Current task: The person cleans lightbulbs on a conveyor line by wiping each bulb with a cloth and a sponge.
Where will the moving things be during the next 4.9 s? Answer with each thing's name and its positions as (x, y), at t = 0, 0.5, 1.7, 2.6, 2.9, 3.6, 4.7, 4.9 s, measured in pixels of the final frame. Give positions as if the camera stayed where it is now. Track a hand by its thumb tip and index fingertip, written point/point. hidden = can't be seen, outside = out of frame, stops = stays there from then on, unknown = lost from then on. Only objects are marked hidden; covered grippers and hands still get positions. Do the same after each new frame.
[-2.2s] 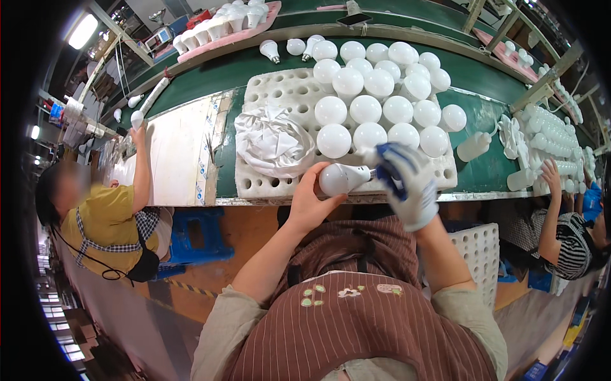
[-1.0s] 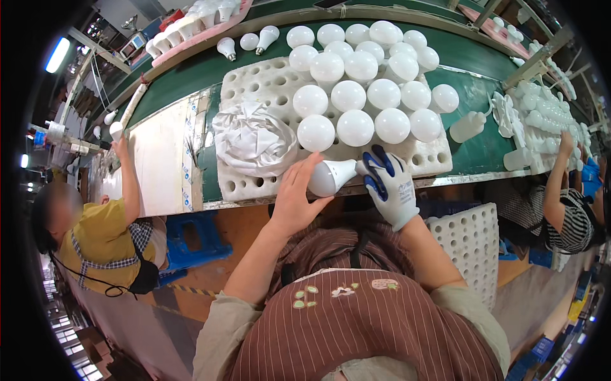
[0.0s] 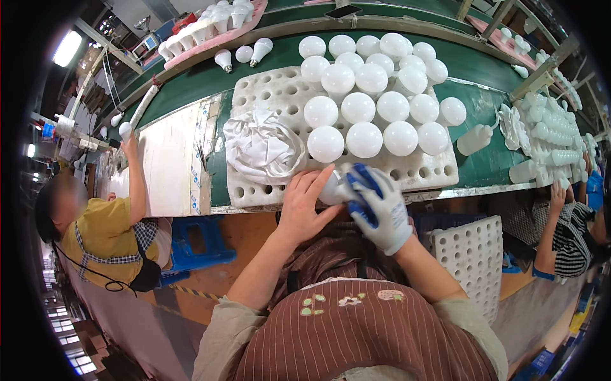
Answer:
white LED bulb: (332, 188) (331, 186) (336, 186) (292, 174) (254, 178) (271, 181) (328, 190) (328, 188)
small white sponge: (347, 188) (336, 194) (353, 186) hidden hidden (382, 136) (377, 186) (363, 184)
left hand: (333, 208)/(328, 165) (334, 209)/(325, 164) (341, 205)/(331, 164) (269, 182)/(305, 173) (239, 187)/(267, 174) (250, 189)/(285, 182) (327, 210)/(323, 182) (330, 211)/(313, 176)
right hand: (354, 210)/(352, 182) (349, 213)/(346, 184) (362, 204)/(359, 173) (377, 123)/(383, 109) (360, 127)/(364, 97) (395, 147)/(396, 116) (382, 201)/(380, 175) (367, 208)/(367, 177)

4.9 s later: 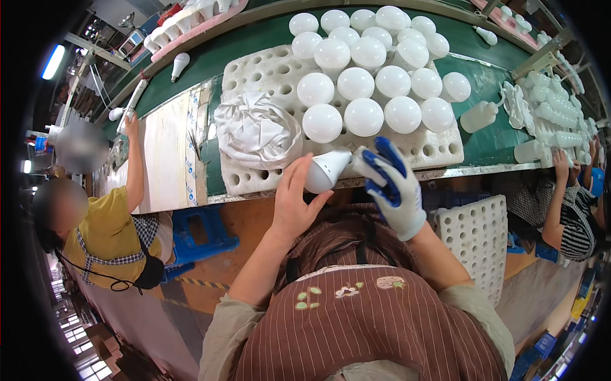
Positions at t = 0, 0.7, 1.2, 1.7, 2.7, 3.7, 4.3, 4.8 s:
white LED bulb: (327, 170) (326, 178) (330, 176) (299, 185) (202, 192) (267, 213) (255, 174) (248, 148)
white cloth: (258, 130) (258, 130) (258, 130) (258, 130) (233, 151) (250, 169) (276, 133) (293, 171)
small white sponge: (364, 165) (341, 170) (361, 157) (385, 85) (377, 93) stops
left hand: (331, 194)/(310, 159) (337, 197)/(313, 163) (333, 196)/(311, 162) (304, 207)/(279, 168) (188, 194)/(200, 180) (226, 181)/(268, 143) (263, 166)/(259, 141) (286, 165)/(230, 134)
right hand: (369, 189)/(368, 157) (351, 192)/(342, 166) (367, 176)/(360, 150) (393, 105)/(386, 77) (247, 152)/(241, 130) (249, 169)/(237, 147) (278, 133)/(279, 103) (270, 163)/(260, 130)

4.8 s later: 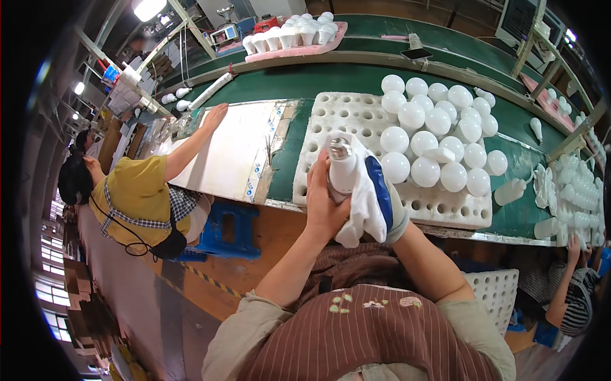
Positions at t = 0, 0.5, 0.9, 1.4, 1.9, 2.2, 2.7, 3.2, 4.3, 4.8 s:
white LED bulb: (342, 167) (330, 188) (333, 188) (324, 169) (331, 143) (350, 80) (368, 64) stops
white LED bulb: (393, 102) (393, 102) (393, 102) (393, 102) (393, 102) (393, 102) (390, 101) hidden (387, 209) (392, 209)
white cloth: (365, 198) (358, 183) (400, 177) (379, 199) (376, 212) (369, 212) (362, 214) (333, 167) stops
small white sponge: (439, 155) (439, 155) (439, 155) (439, 155) (439, 155) (439, 155) (439, 155) (439, 155) (399, 210) (402, 207)
left hand: (357, 193)/(323, 152) (335, 202)/(313, 157) (331, 215)/(292, 161) (311, 179)/(302, 151) (304, 139)/(325, 142) (331, 85)/(334, 93) (391, 117)/(379, 86) (352, 202)/(341, 149) (383, 227)/(381, 195) (387, 227)/(388, 193)
right hand: (351, 185)/(348, 158) (373, 179)/(381, 152) (416, 167)/(409, 149) (382, 193)/(384, 173) (386, 213)/(388, 189) (380, 217)/(382, 192) (378, 220)/(380, 195) (353, 183)/(367, 136) (400, 230)/(408, 205) (402, 228)/(408, 205)

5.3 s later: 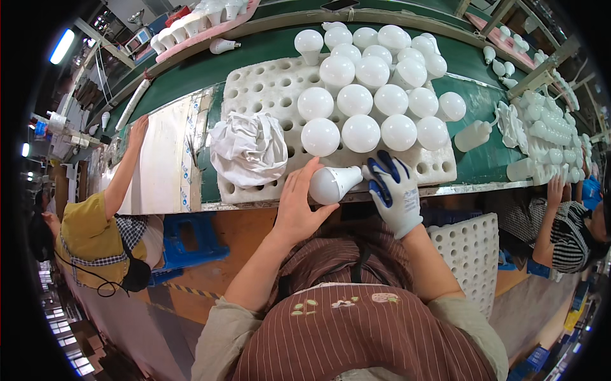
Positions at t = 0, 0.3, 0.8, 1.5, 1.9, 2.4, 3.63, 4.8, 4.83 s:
white LED bulb: (333, 183) (328, 184) (330, 183) (319, 188) (319, 187) (330, 193) (212, 193) (216, 229) (220, 232)
white cloth: (248, 149) (248, 149) (248, 149) (248, 149) (248, 149) (248, 149) (248, 149) (279, 173) (276, 175)
small white sponge: (367, 172) (341, 180) (356, 175) (324, 188) (325, 186) (343, 183) (375, 110) stops
left hand: (332, 205)/(319, 160) (331, 205)/(319, 161) (329, 206)/(317, 160) (325, 208)/(313, 164) (325, 207)/(313, 163) (325, 210)/(324, 173) (213, 212)/(220, 184) (210, 220)/(224, 181) (210, 217)/(230, 181)
right hand: (368, 193)/(368, 169) (348, 204)/(346, 179) (360, 196)/(360, 171) (341, 208)/(335, 180) (342, 208)/(336, 179) (351, 198)/(346, 172) (297, 153)/(285, 116) (275, 138)/(264, 138) (272, 148)/(261, 147)

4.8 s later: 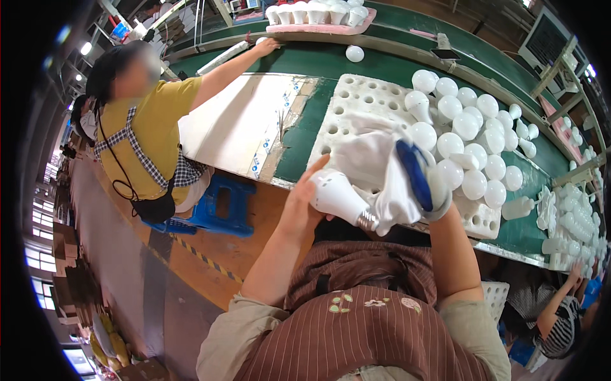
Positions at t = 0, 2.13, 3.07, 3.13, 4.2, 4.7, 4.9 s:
white LED bulb: (338, 196) (373, 185) (331, 47) stops
white LED bulb: (417, 105) (417, 105) (419, 113) (417, 112) (311, 136) (343, 138) (349, 146)
white cloth: (382, 175) (378, 193) (364, 192) (364, 193) (371, 143) (396, 112) (399, 125)
left hand: (320, 182)/(339, 163) (353, 213)/(351, 171) (416, 111)/(403, 107) (412, 111)/(400, 107) (308, 134)/(304, 125) (348, 131)/(344, 119) (329, 128)/(359, 129)
right hand: (390, 153)/(375, 148) (386, 188)/(388, 173) (375, 204)/(381, 182) (375, 204)/(381, 181) (388, 115)/(380, 98) (393, 131)/(392, 116) (407, 116)/(409, 100)

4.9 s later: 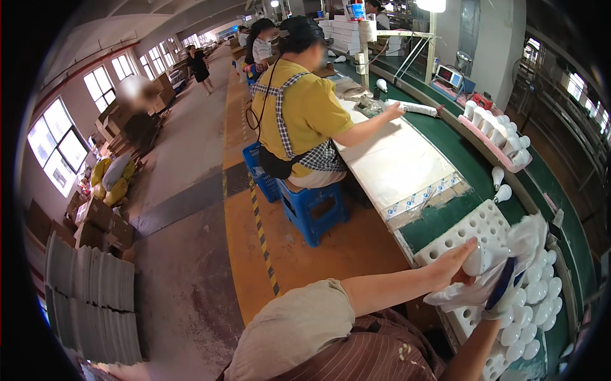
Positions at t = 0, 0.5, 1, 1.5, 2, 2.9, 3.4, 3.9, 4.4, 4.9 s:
white LED bulb: (477, 260) (484, 267) (495, 275) (494, 317) (489, 328) (496, 334) (493, 337) (489, 335) (503, 324) (488, 295)
white cloth: (498, 265) (498, 278) (471, 257) stops
small white sponge: hidden hidden hidden (517, 325) (471, 333) (478, 343) (478, 343) (475, 340) (499, 341) (516, 318)
left hand: (469, 236)/(479, 250) (470, 255)/(474, 255) (458, 251)/(474, 280) (464, 317)/(466, 305) (448, 330)/(476, 311) (449, 334)/(484, 313) (447, 336)/(481, 313) (444, 333)/(478, 317) (462, 320)/(472, 306) (448, 275)/(460, 282)
right hand: (508, 263)/(516, 253) (520, 258)/(523, 250) (516, 316)/(528, 308) (509, 337)/(521, 326) (459, 346)/(477, 334) (465, 351)/(482, 341) (465, 352)/(482, 342) (465, 351)/(483, 340) (504, 352)/(504, 334) (521, 331)/(528, 323)

